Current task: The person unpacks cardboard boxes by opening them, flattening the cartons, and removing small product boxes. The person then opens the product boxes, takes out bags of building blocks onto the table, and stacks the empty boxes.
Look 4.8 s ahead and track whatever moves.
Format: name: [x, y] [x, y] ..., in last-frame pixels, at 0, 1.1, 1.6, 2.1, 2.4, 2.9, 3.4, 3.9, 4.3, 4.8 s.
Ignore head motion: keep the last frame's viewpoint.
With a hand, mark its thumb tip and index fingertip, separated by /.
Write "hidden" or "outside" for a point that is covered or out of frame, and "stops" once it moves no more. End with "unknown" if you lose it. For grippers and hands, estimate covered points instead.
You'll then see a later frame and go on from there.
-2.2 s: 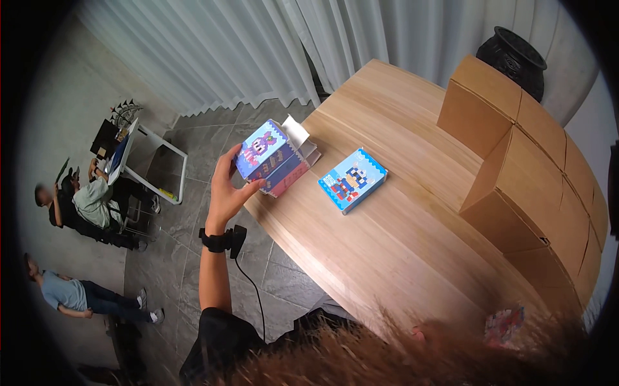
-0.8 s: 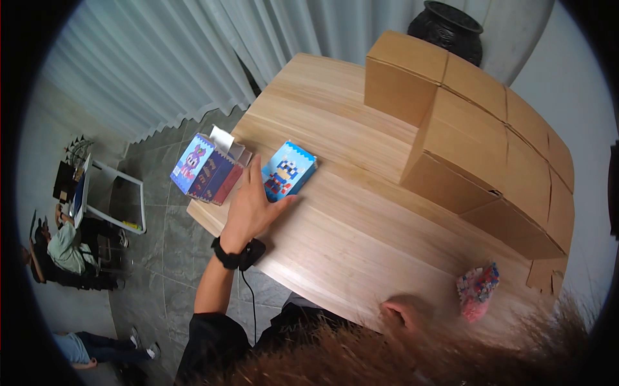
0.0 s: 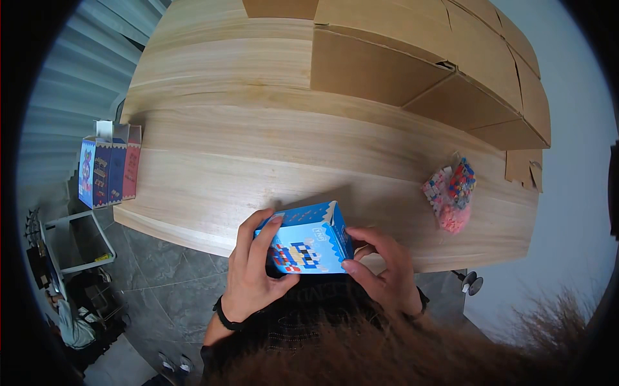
blue product box with pixel superhero: [306, 241] [301, 244] [293, 237] [288, 238] [241, 229] [78, 174] stops
bag of white and pastel blocks: hidden [367, 245] [433, 186] [421, 187] stops
bag of red, blue and yellow blocks: [462, 181] [462, 181] [465, 174] [479, 170] stops
left hand: [292, 270]/[279, 218] [285, 268]/[273, 219] [279, 266]/[253, 212] [282, 267]/[250, 213] [246, 260]/[193, 215] [84, 190]/[63, 189] [95, 205]/[66, 187] [97, 205]/[67, 186] [83, 222]/[48, 225] [310, 132]/[312, 83]
right hand: [342, 265]/[348, 229] [395, 246]/[395, 242] [429, 220]/[433, 214] [366, 259]/[376, 231] [361, 255]/[364, 234] [343, 243]/[338, 230] [343, 241]/[339, 232] [340, 241]/[337, 232] [336, 240]/[335, 233] [331, 244]/[333, 236]

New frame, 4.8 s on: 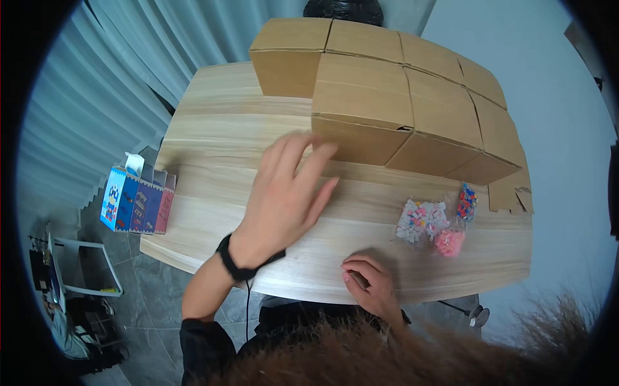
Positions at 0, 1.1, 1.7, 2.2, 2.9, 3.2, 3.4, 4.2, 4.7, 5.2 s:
bag of red, blue and yellow blocks: [466, 203] [469, 204] [448, 210] stops
brown cardboard carton: [361, 108] [295, 199] [318, 205] [337, 198] [313, 211] [309, 215] [317, 213] [300, 216] [332, 208] [332, 208]
bunch of blue, lilac and grey product boxes: hidden hidden hidden [292, 235] [292, 235] [292, 235] [286, 229] [287, 222] [140, 231] [182, 250]
left hand: [328, 183]/[329, 150] [271, 258]/[260, 255] [279, 275]/[245, 232] [275, 293]/[242, 240] [249, 255]/[236, 231] [250, 261]/[235, 240] [248, 260]/[232, 237] [249, 258]/[230, 235] [206, 288]/[120, 228] [221, 273]/[159, 242]
right hand: [345, 275]/[346, 268] [462, 215]/[476, 195] [429, 257]/[428, 228] [401, 274]/[411, 224] [334, 251]/[316, 195] [317, 256]/[277, 199] [318, 261]/[271, 197] [349, 271]/[293, 121] [116, 271]/[159, 118] [172, 240]/[201, 188]

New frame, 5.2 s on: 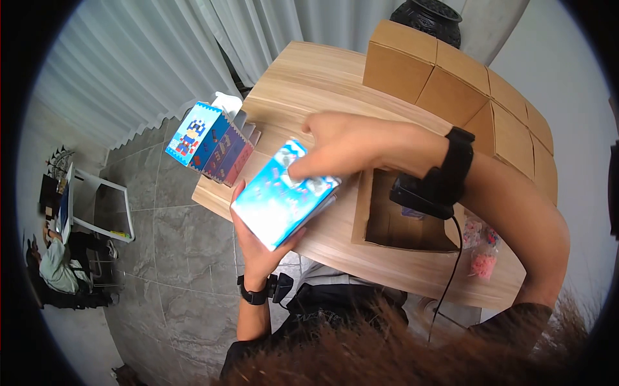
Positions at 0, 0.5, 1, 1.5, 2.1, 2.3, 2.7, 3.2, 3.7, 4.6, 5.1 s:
brown cardboard carton: [406, 214] [406, 214] [406, 214] [406, 214] [406, 214] [406, 214] [425, 195] stops
bunch of blue, lilac and grey product boxes: [286, 195] [302, 182] [324, 155] [341, 151] [345, 144] stops
indigo product box: [414, 210] [414, 210] [414, 210] [428, 183] [432, 186] [425, 187] [436, 186] [426, 194] [490, 213] [398, 285] [398, 282]
left hand: [303, 229]/[244, 186] [314, 210]/[256, 175] [333, 182]/[291, 164] [350, 186]/[296, 148] [339, 199]/[302, 168] [377, 247]/[350, 193] [367, 229]/[366, 191] [374, 227]/[371, 197] [374, 270]/[356, 241] [384, 277]/[385, 253] [381, 272]/[381, 255]
right hand: [292, 180]/[315, 146] [341, 128]/[343, 109] [426, 174]/[422, 151] [437, 197]/[439, 189] [440, 209]/[437, 186] [432, 202]/[430, 183] [466, 205]/[449, 173] [438, 207]/[433, 191] [500, 257]/[519, 211] [427, 296]/[436, 268] [432, 293]/[441, 267]

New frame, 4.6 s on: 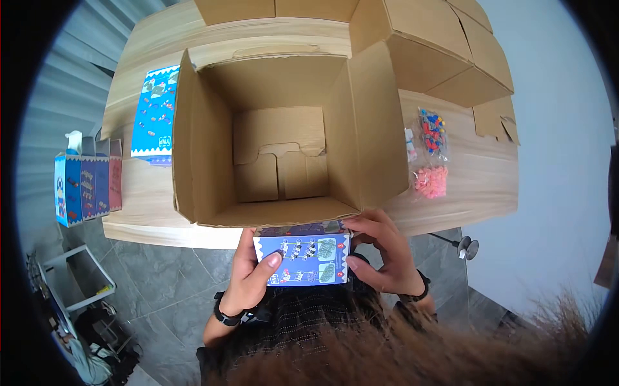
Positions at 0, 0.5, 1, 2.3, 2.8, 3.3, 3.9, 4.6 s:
indigo product box: [303, 256] [309, 247] [312, 241] [290, 257] [210, 279] [37, 226] [47, 196] [47, 196]
left hand: [277, 254]/[272, 220] [278, 244]/[276, 220] [282, 238]/[282, 214] [261, 264]/[254, 226] [228, 303]/[175, 256] [57, 240]/[34, 237] [61, 221]/[40, 209] [62, 222]/[42, 209]
right hand: [348, 260]/[344, 224] [357, 251]/[354, 217] [346, 248]/[352, 234] [342, 267]/[344, 246] [270, 251]/[265, 234] [262, 247]/[277, 247] [282, 247]/[272, 234] [278, 246]/[268, 233]

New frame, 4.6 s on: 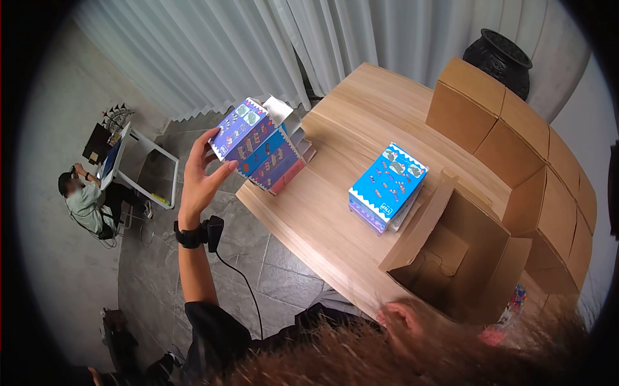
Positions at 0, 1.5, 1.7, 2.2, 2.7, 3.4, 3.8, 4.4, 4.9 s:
brown cardboard carton: [457, 251] [457, 251] [457, 251] [457, 251] [452, 239] [415, 282] [416, 307] [414, 297] [436, 290]
left hand: [236, 162]/[219, 129] [238, 169]/[220, 128] [240, 169]/[220, 128] [366, 293]/[358, 234] [370, 253]/[374, 254] [385, 235]/[397, 233] [378, 246]/[393, 244] [351, 249]/[374, 245] [341, 267]/[367, 257]
right hand: [384, 318]/[384, 306] [386, 317]/[388, 305] [385, 318]/[387, 305] [387, 319]/[389, 307] [462, 336]/[462, 320] [472, 351]/[474, 330] [450, 337]/[511, 311] [478, 353]/[510, 322] [486, 373]/[517, 362]

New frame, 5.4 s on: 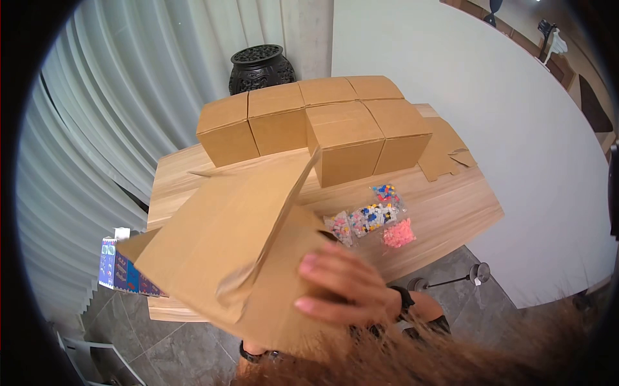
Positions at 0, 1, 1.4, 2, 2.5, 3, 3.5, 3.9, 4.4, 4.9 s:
brown cardboard carton: [247, 251] [265, 216] [328, 211] [384, 215] [505, 141] [455, 143] [448, 150] [449, 150] [440, 149] [438, 146]
left hand: [202, 298]/[228, 278] [174, 293]/[183, 272] [258, 269]/[275, 243] [345, 244]/[353, 241] [365, 245]/[373, 224] [282, 267]/[284, 260] [283, 266]/[283, 260] [279, 270]/[280, 265] [282, 264]/[282, 259] [275, 264]/[275, 259]
right hand: [320, 305]/[302, 295] [336, 313]/[333, 265] [421, 254]/[405, 230] [470, 255]/[460, 243] [536, 203]/[532, 194] [476, 145]/[475, 144] [472, 159]/[471, 159] [470, 157]/[468, 157] [469, 158]/[466, 156] [463, 159]/[462, 162]

